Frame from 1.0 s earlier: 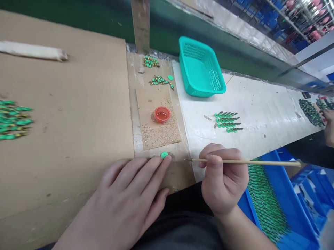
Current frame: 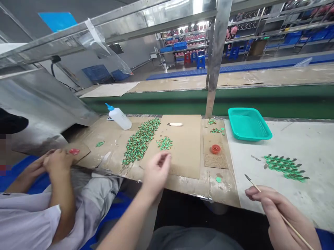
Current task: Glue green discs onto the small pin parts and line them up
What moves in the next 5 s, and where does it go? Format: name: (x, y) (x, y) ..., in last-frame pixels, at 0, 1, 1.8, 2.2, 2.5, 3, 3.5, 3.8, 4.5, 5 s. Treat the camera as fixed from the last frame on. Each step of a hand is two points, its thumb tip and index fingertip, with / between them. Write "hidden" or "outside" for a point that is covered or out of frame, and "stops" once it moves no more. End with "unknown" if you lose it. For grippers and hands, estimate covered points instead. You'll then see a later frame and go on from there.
wooden glue applicator stick: (274, 208) (255, 203) (251, 196) (260, 198) (260, 210) (254, 181) (257, 174) (254, 178) (251, 177) (245, 175)
green and gold pin part: hidden (171, 146) (214, 171) (229, 181) (230, 192) (223, 171) (223, 171) (224, 173) (226, 175) (224, 176)
left hand: (171, 158)/(168, 155) (172, 145)/(168, 146) (218, 172)/(211, 171) (229, 182)/(228, 180) (231, 193)/(226, 189) (219, 172)/(221, 173) (220, 174)/(222, 175) (221, 175)/(224, 176) stops
right hand: (262, 196)/(253, 199) (236, 184)/(226, 189) (226, 182)/(222, 180) (231, 184)/(231, 186) (229, 196)/(232, 197) (251, 180)/(241, 170) (249, 174)/(245, 173) (244, 179)/(240, 183) (229, 177)/(228, 183) (226, 175)/(225, 181)

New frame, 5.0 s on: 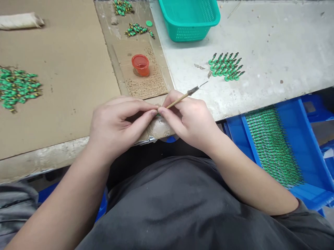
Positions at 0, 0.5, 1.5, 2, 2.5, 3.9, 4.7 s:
wooden glue applicator stick: (183, 98) (171, 100) (172, 90) (171, 89) (165, 89) (201, 113) (238, 125)
green disc: hidden hidden (157, 114) (157, 115) hidden (155, 107) (211, 77)
green and gold pin part: (158, 110) (158, 110) (158, 110) (158, 110) hidden (152, 73) (229, 65)
left hand: (157, 111)/(159, 110) (155, 112)/(158, 111) (154, 111)/(157, 111) (154, 112)/(156, 112) (153, 112)/(155, 114) (156, 63)/(150, 73) (231, 64)/(225, 72)
right hand: (158, 108)/(161, 116) (154, 110)/(156, 116) (157, 105)/(157, 108) (156, 105)/(160, 111) (152, 105)/(154, 111) (185, 114)/(184, 124) (224, 126)/(223, 131)

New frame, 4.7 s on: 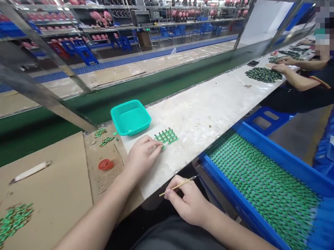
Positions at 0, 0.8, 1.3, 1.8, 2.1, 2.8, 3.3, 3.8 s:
wooden glue applicator stick: (179, 185) (190, 185) (183, 151) (151, 117) (153, 133) (169, 115) (177, 199) (184, 208)
teal plastic basket: (130, 118) (130, 118) (129, 119) (126, 118) (117, 131) (136, 123) stops
left hand: (161, 145)/(163, 147) (138, 143)/(141, 143) (134, 142)/(131, 137) (116, 129)/(109, 127) (110, 140)/(107, 147) (127, 121)/(121, 120) (142, 154)/(137, 151) (129, 163)/(130, 165)
right hand: (166, 193)/(166, 198) (177, 188)/(174, 195) (162, 139)/(159, 149) (135, 114)/(139, 107) (140, 121)/(141, 127) (153, 103)/(153, 106) (161, 189)/(155, 194) (165, 193)/(158, 195)

